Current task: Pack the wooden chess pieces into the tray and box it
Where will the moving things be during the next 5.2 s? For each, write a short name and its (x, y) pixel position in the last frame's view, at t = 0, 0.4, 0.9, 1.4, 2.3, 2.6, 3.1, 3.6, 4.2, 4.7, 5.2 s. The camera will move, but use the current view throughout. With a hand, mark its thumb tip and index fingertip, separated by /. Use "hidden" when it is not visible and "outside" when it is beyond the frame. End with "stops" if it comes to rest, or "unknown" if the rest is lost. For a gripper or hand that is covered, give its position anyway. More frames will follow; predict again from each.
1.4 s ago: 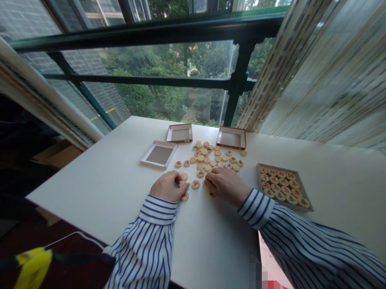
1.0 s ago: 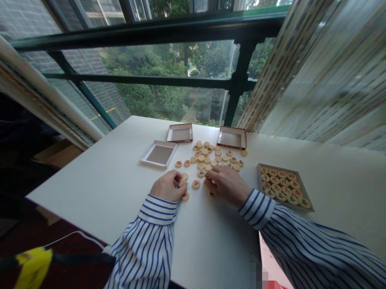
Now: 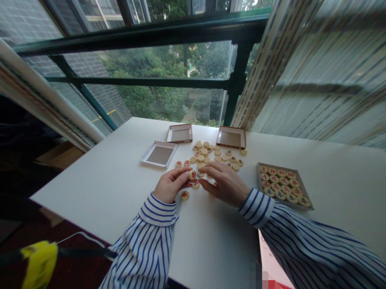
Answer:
round wooden chess piece with red character: (185, 177) (185, 177) (185, 177) (185, 177) hidden hidden (189, 169) (184, 179) stops
round wooden chess piece with black character: hidden hidden (170, 175) (170, 175) (170, 175) (170, 175) (170, 175) (171, 175) (171, 167) (174, 169) (178, 172)
left hand: (191, 173)/(192, 169) (195, 175)/(194, 172) (165, 165)/(164, 163) (165, 170)/(167, 167) (162, 169)/(165, 165) unknown
right hand: (201, 181)/(198, 172) (198, 180)/(196, 176) (196, 171)/(197, 170) (191, 172)/(194, 172) (178, 167)/(179, 169) (181, 164)/(179, 163) (186, 175)/(182, 172) (187, 182)/(189, 180) (186, 173)/(185, 169) (176, 173)/(176, 167) (179, 174)/(181, 169)

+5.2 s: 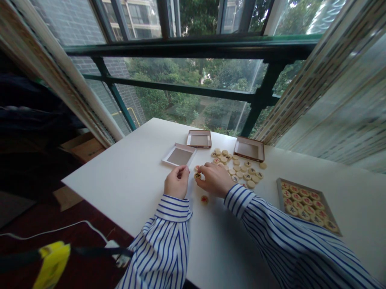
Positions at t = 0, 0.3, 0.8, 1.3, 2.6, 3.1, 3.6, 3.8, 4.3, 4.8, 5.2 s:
round wooden chess piece with black character: hidden hidden hidden hidden (252, 178) (258, 168) (259, 165) (259, 165) (260, 165) (275, 172) (288, 180)
left hand: (189, 168)/(188, 168) (188, 168)/(187, 168) (200, 167)/(198, 166) (229, 155)/(229, 154) (239, 161)/(240, 159) (246, 163)/(250, 158) (259, 172)/(261, 161) (259, 173)/(260, 163) (261, 170)/(258, 164) (276, 178)/(273, 171) (292, 189)/(289, 178)
right hand: (198, 177)/(199, 173) (197, 177)/(201, 175) (238, 162)/(236, 163) (254, 175)/(251, 175) (253, 187)/(253, 186) (259, 171)/(253, 167) (264, 166)/(254, 162) (266, 165)/(255, 162) (269, 163)/(260, 167) (298, 179)/(283, 175) (317, 187)/(299, 181)

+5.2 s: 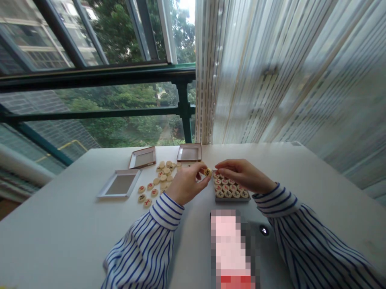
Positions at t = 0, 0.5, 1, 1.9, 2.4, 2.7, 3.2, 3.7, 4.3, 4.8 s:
round wooden chess piece with black character: (207, 172) (217, 165) (219, 171) (219, 169) (219, 168) (219, 167) (218, 167) (218, 168) (221, 178) (220, 183)
left hand: (210, 178)/(208, 170) (219, 171)/(216, 164) (224, 176)/(220, 169) (221, 170)/(218, 165) (220, 165)/(217, 163) (219, 167)/(220, 165) (218, 166)/(217, 163) (218, 167)/(218, 167) (212, 169)/(213, 171) (211, 176)/(211, 181)
right hand: (219, 171)/(214, 170) (224, 167)/(220, 167) (221, 170)/(221, 172) (221, 170)/(221, 170) (221, 173)/(218, 168) (220, 173)/(220, 169) (221, 172)/(217, 167) (221, 174)/(217, 168) (222, 181)/(220, 180) (221, 187)/(222, 187)

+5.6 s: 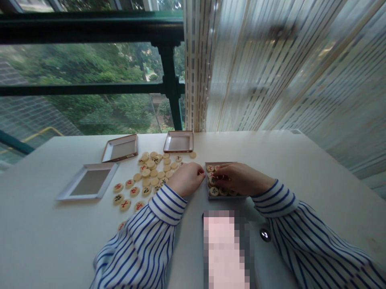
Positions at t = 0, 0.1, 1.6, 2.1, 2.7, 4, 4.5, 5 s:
left hand: (205, 174)/(205, 178) (206, 175)/(206, 179) (201, 165)/(202, 166) (186, 151)/(186, 151) (170, 146)/(171, 143) (181, 164)/(184, 159) stops
right hand: (216, 182)/(213, 181) (217, 183)/(214, 182) (224, 160)/(220, 160) (224, 160)/(220, 159) (222, 163)/(217, 160) (192, 169)/(191, 163) (190, 170)/(193, 166) (190, 169)/(193, 166)

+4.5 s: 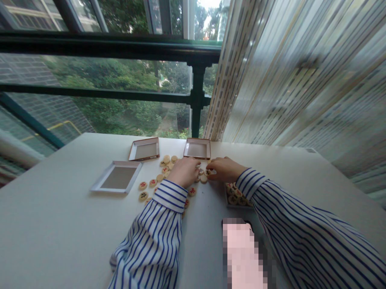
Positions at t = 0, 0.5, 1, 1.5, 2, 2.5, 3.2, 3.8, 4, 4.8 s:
round wooden chess piece with black character: (208, 172) (209, 171) (210, 168) (219, 166) (227, 169) (232, 171) (236, 175) (237, 176) stops
left hand: (200, 169)/(201, 165) (199, 168)/(200, 165) (205, 166)/(205, 163) (214, 166)/(216, 172) (227, 166)/(228, 172) (232, 169)/(231, 171) (239, 178)/(231, 175) (237, 175)/(234, 177) stops
right hand: (208, 177)/(209, 173) (208, 176)/(209, 174) (212, 171)/(211, 168) (221, 170)/(217, 165) (229, 174)/(224, 169) (236, 177)/(231, 170) (238, 182)/(233, 177) (239, 182)/(235, 177) stops

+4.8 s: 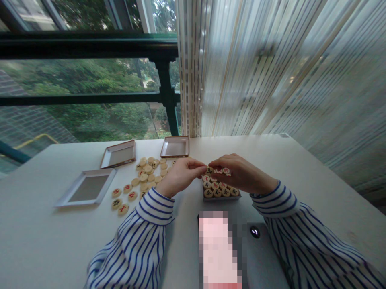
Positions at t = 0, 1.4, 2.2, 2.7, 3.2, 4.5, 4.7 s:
round wooden chess piece with black character: (210, 170) (215, 178) (215, 181) stops
left hand: (208, 169)/(209, 171) (204, 174)/(203, 173) stops
right hand: (212, 176)/(207, 169) (220, 182)/(218, 180) (219, 184)/(219, 183) (220, 184)/(218, 184) (221, 183)/(219, 185) stops

